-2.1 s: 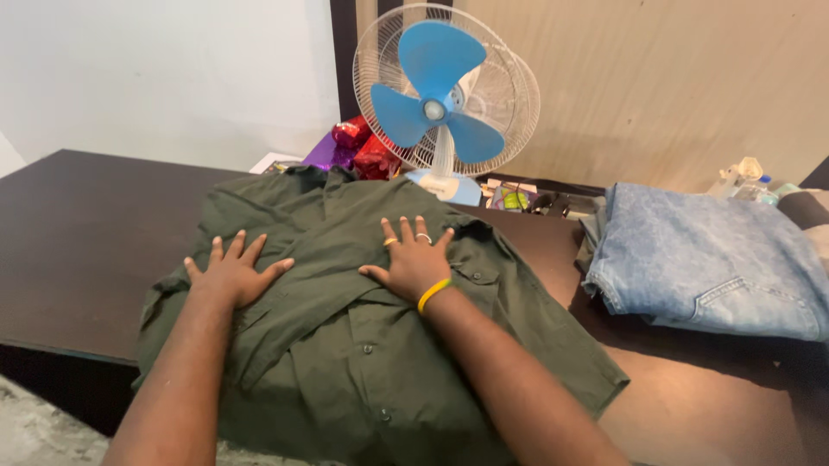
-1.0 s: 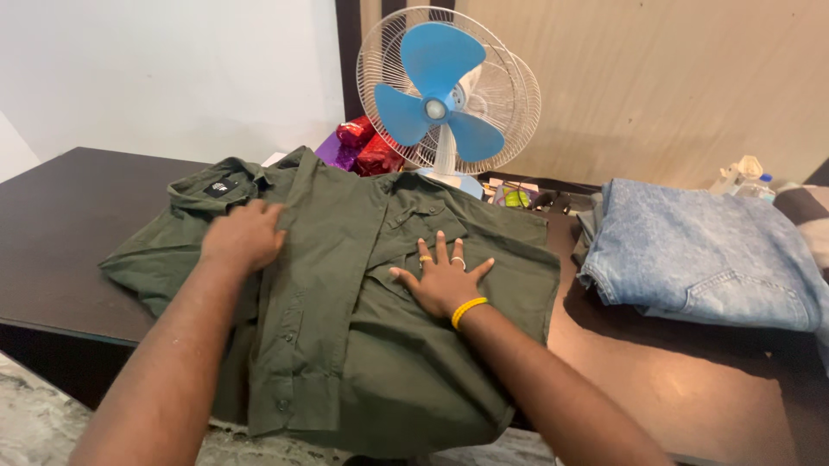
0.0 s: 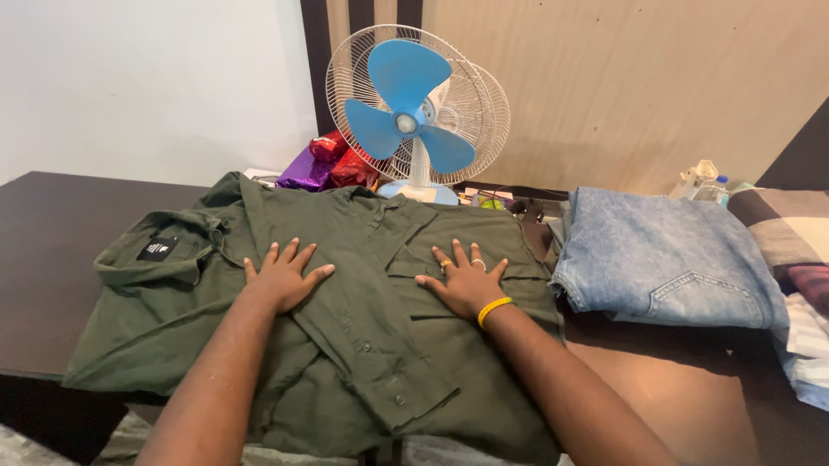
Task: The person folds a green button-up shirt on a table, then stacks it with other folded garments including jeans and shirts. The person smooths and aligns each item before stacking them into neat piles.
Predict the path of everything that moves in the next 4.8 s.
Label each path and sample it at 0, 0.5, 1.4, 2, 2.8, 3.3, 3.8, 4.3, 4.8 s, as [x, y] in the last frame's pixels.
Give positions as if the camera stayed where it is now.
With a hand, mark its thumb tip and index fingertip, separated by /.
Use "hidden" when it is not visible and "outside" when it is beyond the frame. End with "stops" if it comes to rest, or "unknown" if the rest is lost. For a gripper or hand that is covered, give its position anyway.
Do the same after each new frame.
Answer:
olive green button-up shirt: [339, 317] [337, 306] [336, 303] [341, 305] [338, 297] [338, 297] [344, 309] [330, 308] [328, 301]
left hand: [330, 271]/[309, 244] [333, 268]/[301, 246] [291, 277]/[256, 249] [282, 265]/[256, 240] [98, 198]/[138, 206] [135, 266]/[117, 224] [148, 260]/[154, 257] [134, 261]/[133, 251] [187, 366]/[183, 320]
right hand: [419, 282]/[438, 249] [427, 269]/[443, 242] [425, 283]/[439, 251] [434, 281]/[442, 250] [440, 278]/[446, 252] [443, 280]/[449, 254] [449, 284]/[454, 257] [451, 284]/[453, 257] [408, 377]/[391, 341]

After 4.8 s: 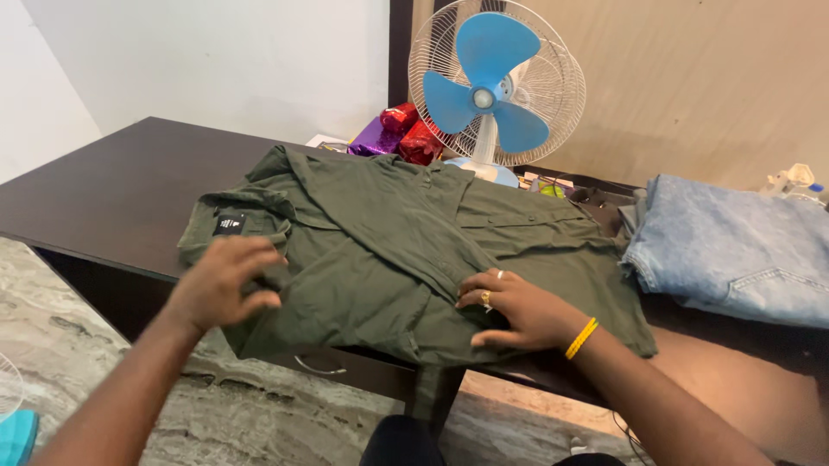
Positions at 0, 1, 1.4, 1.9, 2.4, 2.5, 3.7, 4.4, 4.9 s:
olive green button-up shirt: [408, 259] [412, 254] [410, 255] [398, 250] [399, 248] [402, 245] [399, 235] [435, 258] [443, 290]
left hand: [279, 302]/[277, 260] [235, 321]/[274, 292] [227, 327]/[250, 313] [225, 228]/[220, 225] [235, 231]/[222, 227] [226, 221]/[216, 219] [329, 221]/[301, 193] [372, 199]/[334, 173] [416, 251]/[396, 213]
right hand: [480, 340]/[464, 304] [500, 318]/[472, 305] [518, 319]/[497, 306] [517, 271]/[495, 225] [557, 243]/[540, 233] [563, 232]/[548, 225] [460, 266]/[465, 227] [423, 282]/[427, 247] [424, 309]/[442, 267]

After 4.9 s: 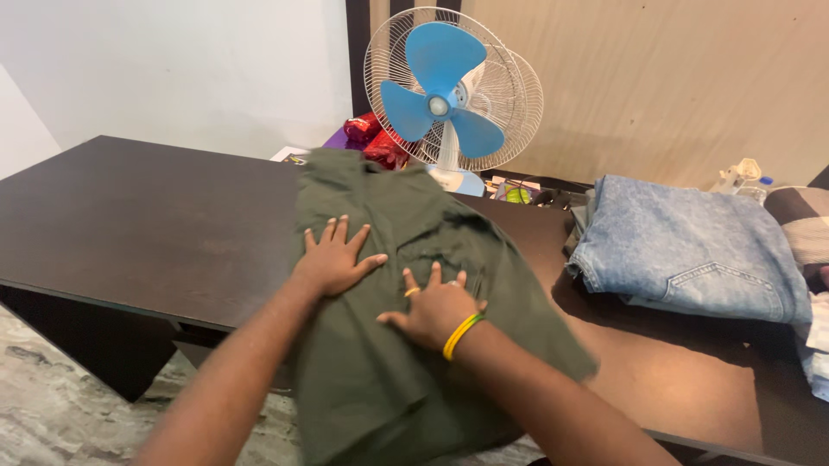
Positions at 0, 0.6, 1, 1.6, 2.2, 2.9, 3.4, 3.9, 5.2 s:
olive green button-up shirt: [408, 298] [383, 298] [346, 280] [333, 272] [359, 261] [356, 242] stops
left hand: [380, 260]/[361, 224] [384, 255]/[350, 229] [364, 256]/[355, 219] [334, 250]/[306, 224] [356, 238]/[344, 208] [344, 218]/[339, 195] [383, 216]/[375, 196] [300, 200]/[276, 184] [320, 277]/[328, 252]
right hand: [384, 316]/[404, 275] [441, 261]/[443, 234] [414, 298]/[434, 284] [463, 244]/[455, 213] [465, 263]/[482, 232] [470, 229]/[505, 226] [412, 227]/[426, 207] [480, 226]/[505, 208] [430, 320]/[419, 278]

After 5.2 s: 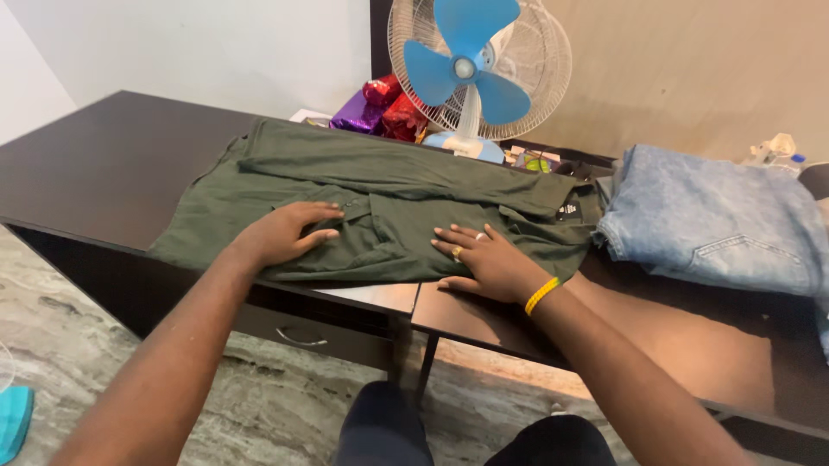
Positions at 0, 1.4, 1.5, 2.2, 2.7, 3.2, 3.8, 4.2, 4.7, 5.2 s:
olive green button-up shirt: [376, 207] [367, 205] [365, 202] [382, 202] [376, 208] [383, 207] [381, 202] [381, 202] [380, 197] [369, 191]
left hand: [335, 241]/[343, 217] [238, 199]/[237, 191] [254, 179]/[249, 172] [277, 161]/[279, 154] [290, 189]/[279, 183] [180, 205]/[167, 212] [371, 221]/[360, 192] [322, 206]/[302, 179] [394, 212]/[357, 186] [392, 233]/[397, 188]
right hand: [446, 287]/[435, 245] [512, 227]/[510, 206] [508, 212]/[509, 194] [475, 205]/[471, 183] [398, 228]/[397, 201] [408, 221]/[405, 194] [423, 225]/[425, 195] [470, 234]/[480, 200] [470, 235]/[484, 201] [416, 244]/[415, 219]

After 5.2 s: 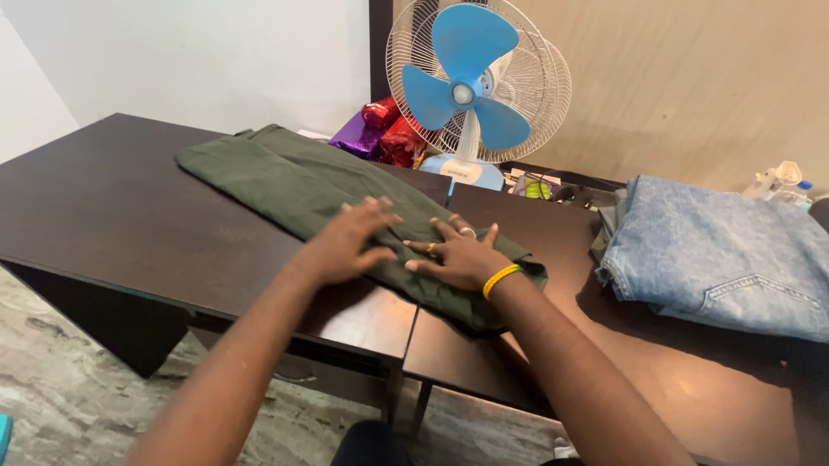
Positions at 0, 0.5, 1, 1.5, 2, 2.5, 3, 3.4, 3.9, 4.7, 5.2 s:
olive green button-up shirt: [363, 217] [411, 246] [421, 271] [418, 272] [408, 265] [406, 283] [400, 240] [400, 248] [396, 241] [425, 273] [425, 273]
left hand: [387, 259]/[393, 213] [404, 286]/[441, 255] [414, 290]/[432, 277] [365, 246]/[417, 272] [376, 267]/[386, 253] [360, 287]/[377, 278] [361, 225]/[364, 215] [350, 239]/[360, 203] [343, 220]/[347, 200] [371, 205]/[367, 178] [397, 231]/[379, 206]
right hand: [411, 273]/[411, 245] [474, 276]/[449, 265] [502, 293]/[479, 249] [467, 247]/[448, 253] [454, 232]/[444, 209] [458, 282]/[444, 240] [453, 231]/[459, 178] [446, 247]/[421, 220] [436, 230]/[425, 204] [405, 213]/[401, 190] [392, 244]/[400, 210]

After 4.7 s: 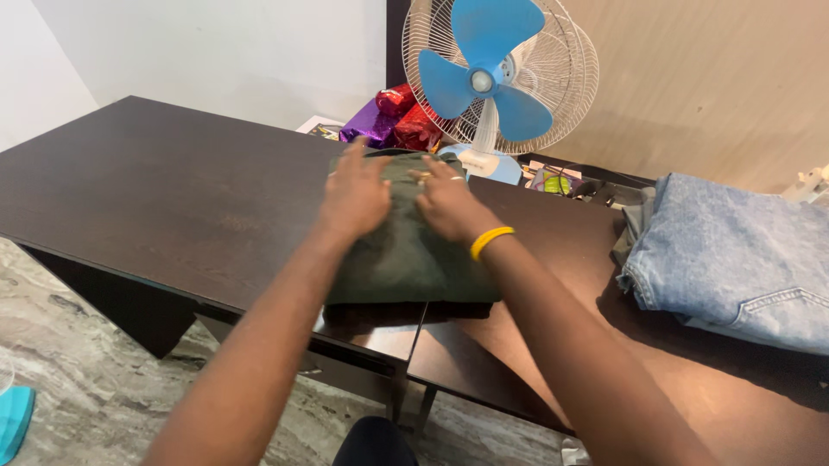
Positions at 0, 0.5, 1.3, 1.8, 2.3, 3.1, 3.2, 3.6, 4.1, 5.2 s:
olive green button-up shirt: [404, 230] [404, 230] [404, 230] [404, 230] [404, 230] [404, 230] [404, 230] [404, 230] [404, 230] [435, 278]
left hand: [384, 191]/[380, 164] [410, 219]/[392, 193] [411, 236]/[404, 212] unknown
right hand: [419, 201]/[415, 176] [405, 232]/[414, 198] [414, 243]/[440, 207] unknown

